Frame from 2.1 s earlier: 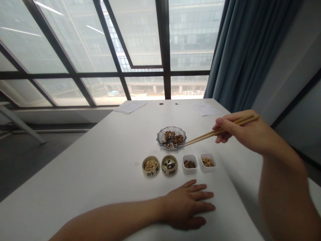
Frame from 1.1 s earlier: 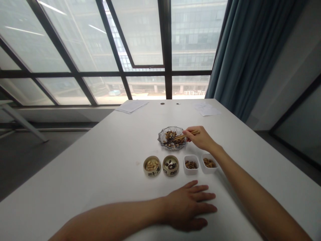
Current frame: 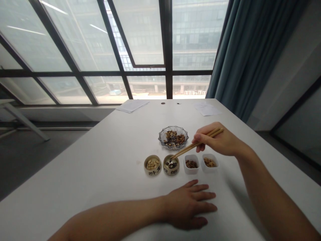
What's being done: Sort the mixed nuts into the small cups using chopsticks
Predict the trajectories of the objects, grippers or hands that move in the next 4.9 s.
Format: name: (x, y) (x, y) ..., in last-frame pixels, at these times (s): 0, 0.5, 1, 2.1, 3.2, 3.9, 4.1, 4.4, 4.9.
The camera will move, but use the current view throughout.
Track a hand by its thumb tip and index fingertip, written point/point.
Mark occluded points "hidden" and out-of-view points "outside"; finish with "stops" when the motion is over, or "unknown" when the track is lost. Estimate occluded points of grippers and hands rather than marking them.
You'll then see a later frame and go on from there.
pair of wooden chopsticks: (197, 144) (197, 144) (197, 145) (187, 135) (222, 125) (214, 143) (218, 136) (209, 126) (195, 127)
small brown nut: hidden hidden hidden hidden (181, 137) (189, 162) hidden hidden hidden
right hand: (192, 137)/(194, 145) (191, 138)/(192, 147) (191, 139)/(193, 148) (183, 128)/(186, 137) (218, 107)/(214, 122) (203, 135)/(210, 146) (208, 127)/(211, 138) (203, 117)/(204, 127) (191, 120)/(191, 128)

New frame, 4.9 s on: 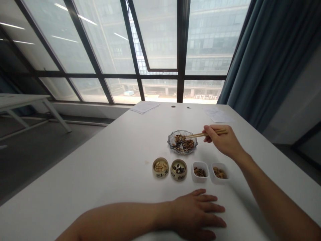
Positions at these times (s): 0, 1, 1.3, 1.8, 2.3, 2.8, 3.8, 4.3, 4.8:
pair of wooden chopsticks: (206, 134) (197, 134) (211, 130) (251, 138) (249, 148) (251, 131) (208, 132) (206, 134) (218, 128)
small tan nut: hidden (181, 136) (185, 132) (214, 154) (221, 170) hidden hidden hidden hidden
left hand: outside/(225, 225) (211, 228)/(225, 225) (211, 229)/(224, 223) (212, 226)/(224, 226) (211, 225)/(223, 225) (213, 225)/(222, 225) (210, 226)/(215, 218) (211, 226)/(219, 220) (212, 226)/(221, 221)
right hand: (203, 127)/(202, 135) (196, 129)/(195, 135) (215, 122)/(212, 128) (259, 123)/(254, 132) (252, 131)/(251, 141) (262, 117)/(257, 126) (206, 124)/(205, 132) (206, 125)/(205, 134) (225, 113)/(221, 124)

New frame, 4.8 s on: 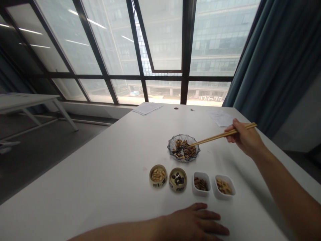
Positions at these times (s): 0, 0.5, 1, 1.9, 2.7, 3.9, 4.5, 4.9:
pair of wooden chopsticks: (223, 135) (229, 151) (228, 150) (215, 140) (213, 142) (240, 143) (237, 153) (235, 147)
small brown nut: (190, 146) (205, 176) hidden hidden hidden hidden hidden hidden
small brown nut: hidden hidden hidden hidden hidden (195, 157) (202, 178) hidden
right hand: (232, 119)/(226, 131) (235, 125)/(234, 138) (234, 126)/(232, 138) (212, 134)/(215, 142) (208, 136)/(213, 146) (245, 127)/(238, 138) (235, 137)/(236, 149) (239, 130)/(236, 141)

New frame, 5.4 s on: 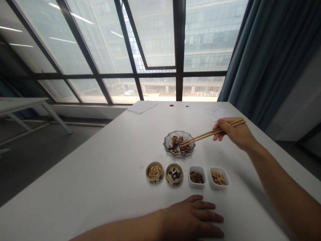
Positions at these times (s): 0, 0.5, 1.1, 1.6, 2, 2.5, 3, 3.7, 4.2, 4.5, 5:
pair of wooden chopsticks: (213, 133) (200, 139) (197, 142) (205, 135) (224, 140) (224, 146) (222, 139) (208, 135) (205, 136) (206, 135) (213, 130)
small brown nut: hidden hidden hidden (180, 144) (193, 163) hidden hidden hidden hidden hidden hidden
right hand: (216, 120)/(213, 130) (198, 132)/(198, 138) (195, 135)/(195, 142) (206, 123)/(204, 132) (229, 123)/(225, 134) (226, 128)/(224, 139) (228, 122)/(224, 132) (207, 124)/(207, 132) (203, 126)/(205, 134) (206, 123)/(206, 132) (216, 115)/(216, 125)

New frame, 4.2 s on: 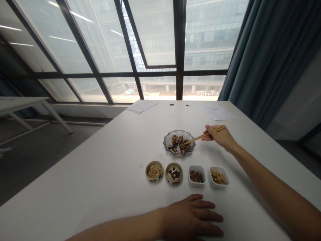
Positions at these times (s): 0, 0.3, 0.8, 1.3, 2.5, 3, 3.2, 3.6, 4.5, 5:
pair of wooden chopsticks: (205, 135) (206, 134) (213, 129) (215, 143) (215, 129) (210, 131) (206, 132) (204, 133) (206, 133) (214, 136)
small brown nut: hidden hidden (184, 139) (191, 166) hidden hidden hidden hidden hidden hidden
small brown nut: hidden hidden hidden hidden hidden hidden hidden hidden (183, 139) (189, 154)
right hand: (203, 125)/(205, 133) (206, 122)/(206, 131) (216, 114)/(216, 124) (217, 124)/(217, 135) (222, 114)/(219, 124) (212, 119)/(210, 128) (206, 122)/(206, 131) (202, 126)/(202, 133) (207, 121)/(206, 130) (219, 120)/(216, 129)

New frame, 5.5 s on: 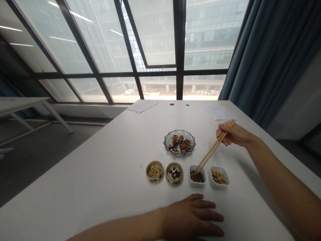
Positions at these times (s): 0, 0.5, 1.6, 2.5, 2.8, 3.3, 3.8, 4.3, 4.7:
pair of wooden chopsticks: (216, 146) (214, 132) (200, 133) (207, 129) (210, 128) (217, 144) (217, 146) (216, 143) (208, 128)
small brown nut: hidden hidden hidden hidden (182, 135) (198, 167) hidden hidden hidden
right hand: (219, 126)/(218, 136) (223, 117)/(220, 125) (200, 126)/(200, 130) unknown

